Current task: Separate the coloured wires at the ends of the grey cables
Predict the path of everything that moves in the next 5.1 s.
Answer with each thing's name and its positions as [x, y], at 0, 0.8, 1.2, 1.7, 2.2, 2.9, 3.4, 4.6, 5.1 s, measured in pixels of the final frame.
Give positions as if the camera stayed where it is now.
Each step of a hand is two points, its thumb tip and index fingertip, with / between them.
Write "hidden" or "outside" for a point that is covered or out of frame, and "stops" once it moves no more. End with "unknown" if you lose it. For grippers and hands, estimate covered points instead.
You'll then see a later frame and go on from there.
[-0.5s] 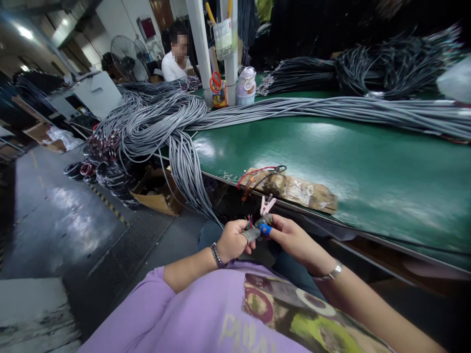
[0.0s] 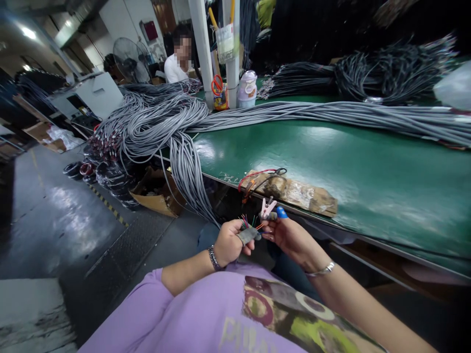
left hand: [260, 230]/[255, 237] [267, 224]/[263, 233] [259, 225]/[257, 233] [264, 221]/[261, 230] [260, 225]/[258, 233] [264, 220]/[261, 228] [255, 225]/[253, 231] [265, 236]/[257, 237] [257, 225]/[252, 229]
right hand: [274, 207]/[267, 216] [275, 197]/[263, 205] [272, 199]/[264, 204] [274, 198]/[261, 206] [281, 198]/[263, 207] [275, 200]/[259, 209] [277, 206]/[270, 213] [256, 227]/[260, 233] [272, 213]/[266, 220]

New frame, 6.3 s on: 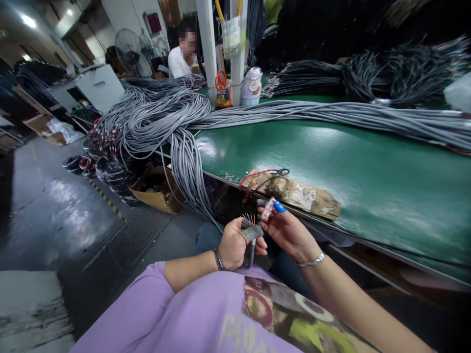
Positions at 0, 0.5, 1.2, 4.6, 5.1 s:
bunch of grey cables with coloured wire ends: hidden hidden hidden [217, 131] [225, 149]
left hand: [263, 226]/[257, 229] [268, 223]/[262, 227] [263, 227]/[257, 232] [221, 127]/[217, 124] [229, 155]/[222, 151]
right hand: [275, 201]/[267, 206] [279, 201]/[258, 211] [274, 201]/[264, 206] unknown

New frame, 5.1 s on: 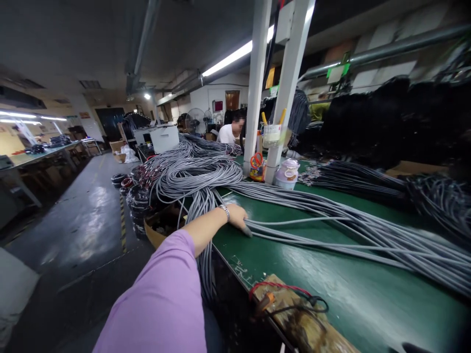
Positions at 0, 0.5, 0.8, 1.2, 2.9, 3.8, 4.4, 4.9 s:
bunch of grey cables with coloured wire ends: [244, 225] [281, 251] [322, 262] [316, 262] outside outside outside outside
left hand: [248, 234]/[240, 225] [298, 268]/[288, 246] [320, 275]/[322, 260] [313, 278]/[310, 274] outside outside outside outside

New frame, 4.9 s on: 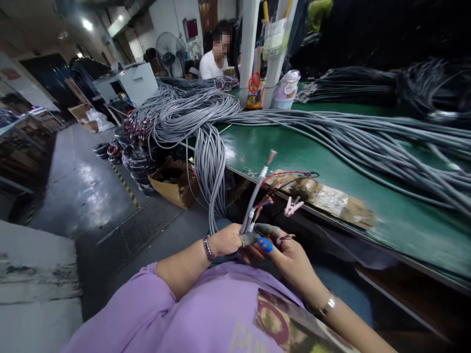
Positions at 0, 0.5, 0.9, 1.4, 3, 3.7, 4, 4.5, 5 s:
bunch of grey cables with coloured wire ends: [246, 233] [244, 241] [217, 226] [240, 244] [289, 253] [251, 231] [254, 237] [261, 234] [254, 225]
left hand: [263, 237]/[266, 248] [261, 253]/[255, 262] [233, 229]/[236, 238] unknown
right hand: [261, 237]/[258, 233] [251, 237]/[248, 240] [275, 236]/[270, 236] [255, 241]/[252, 242] [289, 254]/[284, 250] [263, 231]/[258, 230] [267, 231]/[267, 231] [277, 233]/[278, 237] [279, 228]/[285, 239]

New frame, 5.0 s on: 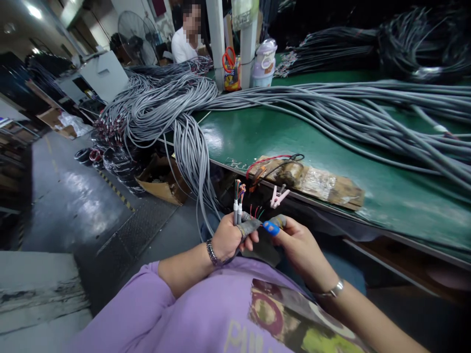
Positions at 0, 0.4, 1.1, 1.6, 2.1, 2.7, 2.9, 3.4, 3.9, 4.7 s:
bunch of grey cables with coloured wire ends: [239, 222] [242, 218] [248, 224] [245, 222] [253, 212] [252, 216] [250, 211] [255, 210] [249, 218] [252, 216]
left hand: [260, 218]/[254, 230] [264, 221]/[254, 232] [271, 230]/[257, 241] [271, 228]/[257, 236] [280, 219]/[268, 225] [278, 224]/[265, 230] [275, 218]/[263, 224] [279, 217]/[267, 223] [275, 221]/[262, 231] [276, 214]/[266, 225]
right hand: [264, 223]/[272, 232] [265, 222]/[264, 223] [263, 223]/[264, 225] [292, 201]/[278, 211] [287, 185]/[270, 197] [289, 186]/[272, 196] [285, 186]/[271, 195] [289, 185]/[270, 193] [283, 191]/[272, 197] [288, 185]/[272, 193]

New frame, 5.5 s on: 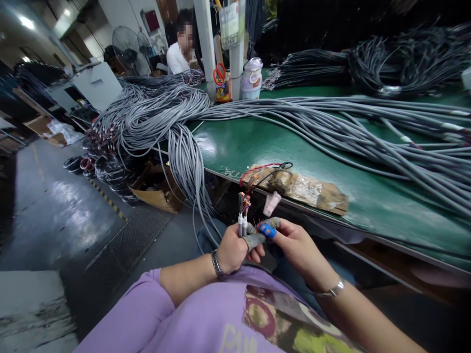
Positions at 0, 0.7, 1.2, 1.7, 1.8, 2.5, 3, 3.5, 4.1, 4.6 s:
bunch of grey cables with coloured wire ends: [244, 230] [241, 224] [247, 224] [243, 226] [241, 225] [245, 223] [244, 232] [242, 230] [241, 228] [244, 219]
left hand: [267, 234]/[259, 243] [265, 224]/[257, 232] [272, 223]/[262, 232] [266, 227]/[258, 236] [264, 225]/[258, 233] [269, 220]/[262, 232] [269, 235]/[261, 244] [266, 230]/[258, 239] [266, 229]/[257, 238] [268, 220]/[262, 227]
right hand: [262, 229]/[263, 232] [288, 198]/[269, 209] [278, 194]/[265, 204] [275, 198]/[265, 205] [275, 198]/[266, 205] [278, 193]/[264, 201] [269, 221]/[265, 228] [282, 221]/[270, 227] [283, 203]/[278, 213] [284, 196]/[264, 205]

